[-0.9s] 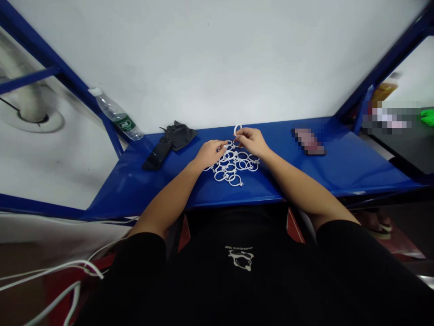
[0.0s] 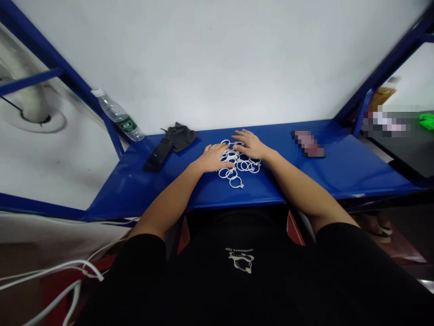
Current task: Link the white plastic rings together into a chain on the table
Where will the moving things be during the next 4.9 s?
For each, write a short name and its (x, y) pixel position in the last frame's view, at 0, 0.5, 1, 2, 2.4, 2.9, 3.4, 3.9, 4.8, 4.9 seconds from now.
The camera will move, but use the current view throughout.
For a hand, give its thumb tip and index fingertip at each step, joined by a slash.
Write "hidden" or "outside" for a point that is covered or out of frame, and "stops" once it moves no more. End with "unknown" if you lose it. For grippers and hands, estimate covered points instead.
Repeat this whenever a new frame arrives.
white plastic ring: hidden hidden (228, 148) (227, 140) (245, 140) hidden hidden hidden hidden hidden
white plastic ring: hidden hidden hidden hidden hidden (234, 154) (229, 151) (229, 151) (245, 139) (245, 140)
left hand: (233, 165)/(230, 146) (232, 158)/(230, 151) (225, 150)/(229, 148) (226, 142)/(227, 143) (229, 152)/(230, 153) (229, 154)/(229, 153) (227, 145)/(228, 147) (225, 146)/(228, 148) (218, 150)/(221, 150) (218, 151)/(221, 149)
right hand: (231, 148)/(229, 139) (232, 150)/(229, 150) (231, 149)/(227, 146) (228, 145)/(224, 139) (244, 140)/(240, 136) (234, 150)/(232, 151) (227, 144)/(228, 146) (228, 146)/(226, 140) (247, 139)/(243, 136) (247, 141)/(245, 141)

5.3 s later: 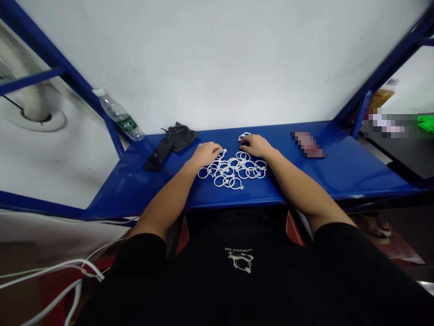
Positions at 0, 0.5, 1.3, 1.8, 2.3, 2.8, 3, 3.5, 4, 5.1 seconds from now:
white plastic ring: (220, 153) (223, 151) (223, 150) (226, 145) (241, 140) hidden hidden hidden hidden hidden
white plastic ring: hidden hidden hidden hidden (224, 157) (224, 152) (225, 152) (229, 151) (242, 140) hidden
left hand: (220, 150)/(222, 151) (222, 147)/(225, 148) (229, 154)/(229, 145) (230, 151)/(231, 140) (226, 156)/(230, 155) (225, 149)/(228, 149) (227, 147)/(228, 148) (227, 146)/(227, 147) (229, 154)/(229, 153) (231, 154)/(233, 147)
right hand: (241, 147)/(238, 143) (232, 149)/(228, 145) (229, 149)/(228, 150) (231, 144)/(232, 145) (240, 141)/(238, 139) (231, 150)/(227, 149) (230, 149)/(226, 150) (230, 147)/(227, 149) (243, 137)/(242, 133) (238, 147)/(233, 148)

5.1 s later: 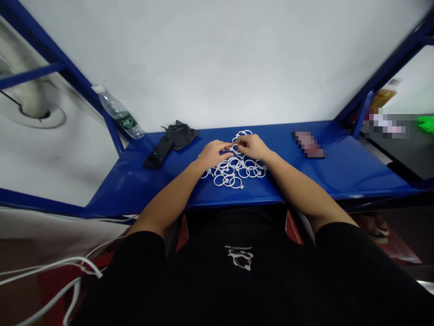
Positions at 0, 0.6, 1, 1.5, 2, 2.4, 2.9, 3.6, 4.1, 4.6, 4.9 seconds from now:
white plastic ring: (236, 149) (235, 144) (230, 146) (231, 143) (234, 140) (234, 140) (234, 140) (234, 140) (234, 140) (234, 140) hidden
white plastic ring: hidden hidden hidden hidden (240, 154) (240, 154) (231, 154) (231, 154) (238, 145) (240, 145) hidden
white plastic ring: hidden hidden hidden hidden hidden hidden hidden hidden hidden (217, 157) (220, 145)
left hand: (231, 153)/(233, 146) (228, 146)/(229, 144) (226, 147)/(227, 147) (226, 144)/(228, 144) (229, 148)/(230, 149) (230, 151)/(231, 150) (229, 148)/(230, 148) (229, 148)/(228, 149) (224, 145)/(225, 145) (216, 154)/(216, 156) (217, 146)/(220, 141)
right hand: (238, 146)/(233, 146) (232, 143)/(230, 144) (229, 146)/(228, 149) (231, 145)/(227, 143) (244, 153)/(234, 155) (241, 153)/(237, 154) (233, 149)/(230, 151) (234, 150)/(232, 153) (239, 140)/(237, 141) (240, 139)/(238, 137) (228, 153)/(222, 148)

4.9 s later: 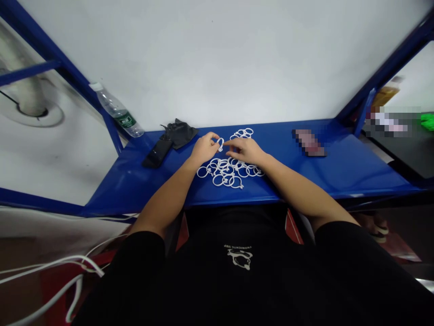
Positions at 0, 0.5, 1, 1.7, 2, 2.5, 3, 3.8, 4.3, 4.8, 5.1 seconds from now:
white plastic ring: (220, 144) (227, 147) (229, 149) (240, 141) (239, 141) hidden hidden hidden hidden hidden hidden
white plastic ring: hidden hidden hidden (201, 157) (209, 154) (222, 148) (224, 149) (240, 141) hidden hidden hidden
left hand: (217, 145)/(220, 140) (224, 146)/(228, 139) (226, 145)/(229, 143) (202, 153)/(206, 149) (207, 150)/(211, 147) (220, 144)/(221, 144) (225, 146)/(227, 147) (223, 160)/(226, 159) (224, 148)/(225, 149) (222, 143)/(223, 145) (221, 139)/(223, 141)
right hand: (228, 152)/(222, 147) (229, 146)/(222, 145) (230, 146)/(226, 147) (238, 137)/(235, 138) (237, 139)/(234, 140) (228, 147)/(224, 145) (228, 146)/(227, 147) (242, 135)/(240, 135) (230, 148)/(228, 148) (226, 157)/(232, 157) (226, 155)/(227, 153)

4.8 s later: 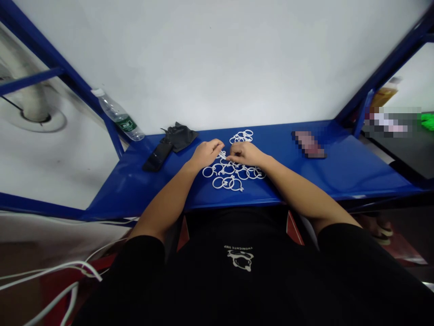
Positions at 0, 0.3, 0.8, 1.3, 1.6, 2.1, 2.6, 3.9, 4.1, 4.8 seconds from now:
white plastic ring: (222, 155) (224, 151) (232, 140) (236, 150) (236, 149) (235, 147) (229, 143) (240, 143) hidden hidden
white plastic ring: hidden (220, 153) (213, 151) hidden hidden hidden hidden (214, 162) (218, 150) (224, 147)
left hand: (222, 145)/(223, 148) (221, 141)/(223, 144) (215, 141)/(216, 144) (224, 156)/(226, 150) (230, 154)/(234, 149) (232, 151)/(236, 150) (228, 145)/(229, 145) (213, 157)/(216, 159) (216, 148)/(216, 148) (225, 146)/(227, 143)
right hand: (226, 159)/(232, 159) (226, 157)/(227, 156) (233, 143)/(234, 144) (232, 145)/(226, 147) (231, 144)/(224, 144) (234, 145)/(224, 143) (229, 147)/(228, 148) (238, 141)/(234, 139) (231, 150)/(225, 146) (229, 149)/(227, 149)

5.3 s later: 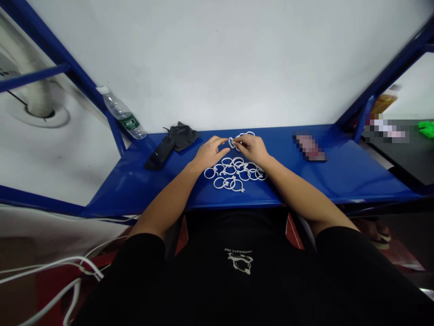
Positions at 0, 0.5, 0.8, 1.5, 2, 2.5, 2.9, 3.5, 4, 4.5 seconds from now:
white plastic ring: (227, 161) (225, 157) (225, 152) (227, 153) (236, 143) hidden hidden hidden hidden hidden
white plastic ring: hidden hidden hidden hidden (238, 162) (236, 161) (232, 153) (230, 149) (239, 141) (237, 143)
left hand: (228, 149)/(228, 142) (225, 154)/(226, 155) (222, 149)/(226, 149) (230, 148)/(230, 146) (231, 164)/(235, 163) (233, 162)/(229, 163) (231, 153)/(226, 156) (230, 149)/(227, 154) (233, 158)/(233, 158) (234, 169)/(237, 163)
right hand: (235, 143)/(231, 143) (235, 146)/(230, 142) (229, 153)/(224, 150) (230, 150)/(229, 151) (238, 140)/(236, 138) (235, 145)/(232, 146) (235, 149)/(230, 149) (231, 149)/(228, 151) (241, 136)/(238, 137) (241, 138)/(237, 136)

